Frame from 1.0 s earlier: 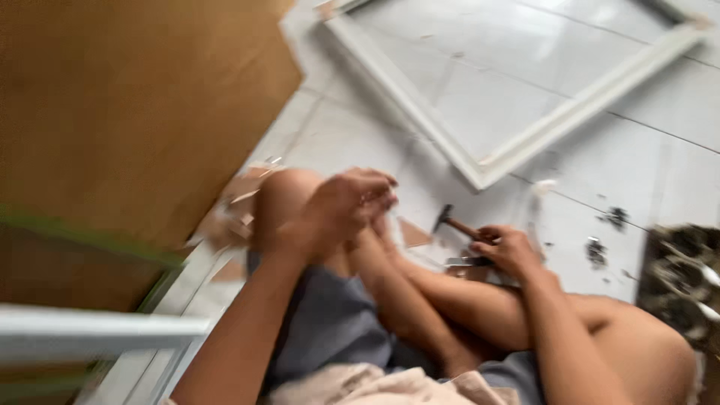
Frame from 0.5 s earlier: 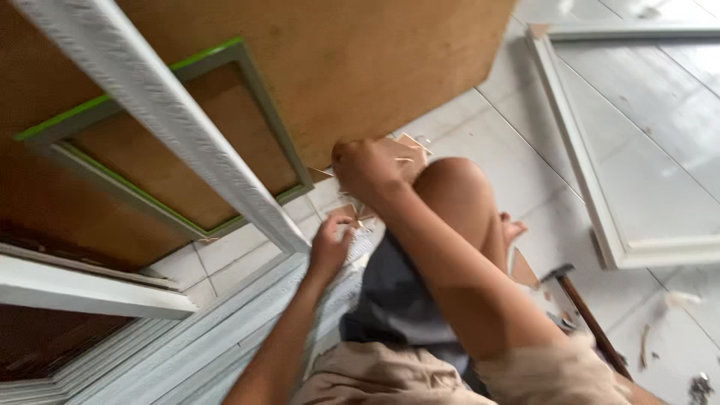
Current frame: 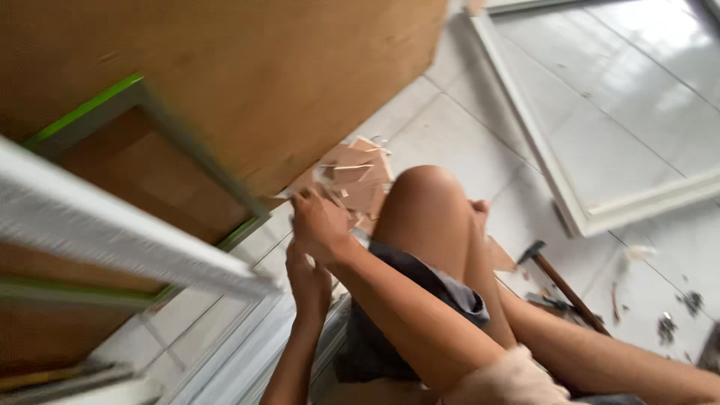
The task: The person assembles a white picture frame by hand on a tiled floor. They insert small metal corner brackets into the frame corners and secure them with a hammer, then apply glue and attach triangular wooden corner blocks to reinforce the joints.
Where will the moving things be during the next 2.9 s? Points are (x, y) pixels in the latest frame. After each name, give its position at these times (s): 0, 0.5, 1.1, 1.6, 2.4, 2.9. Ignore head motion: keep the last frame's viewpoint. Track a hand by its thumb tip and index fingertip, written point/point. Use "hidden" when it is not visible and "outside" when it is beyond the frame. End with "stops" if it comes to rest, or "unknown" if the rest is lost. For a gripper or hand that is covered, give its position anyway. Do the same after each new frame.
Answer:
white picture frame: (624, 96) (624, 96) (648, 80) (654, 83) (637, 96) (636, 95)
triangular wooden corner block: (501, 256) (495, 258) (487, 260) (595, 219) stops
left hand: (314, 252)/(303, 235) (717, 165)/outside (599, 183)/(606, 175) (605, 198)/(613, 193) (586, 215)/(593, 209) (587, 216)/(595, 205)
right hand: (301, 220)/(294, 207) (484, 283)/(497, 267) (502, 274)/(508, 266) (622, 225)/(617, 213) (619, 224)/(616, 219) (691, 241)/(694, 225)

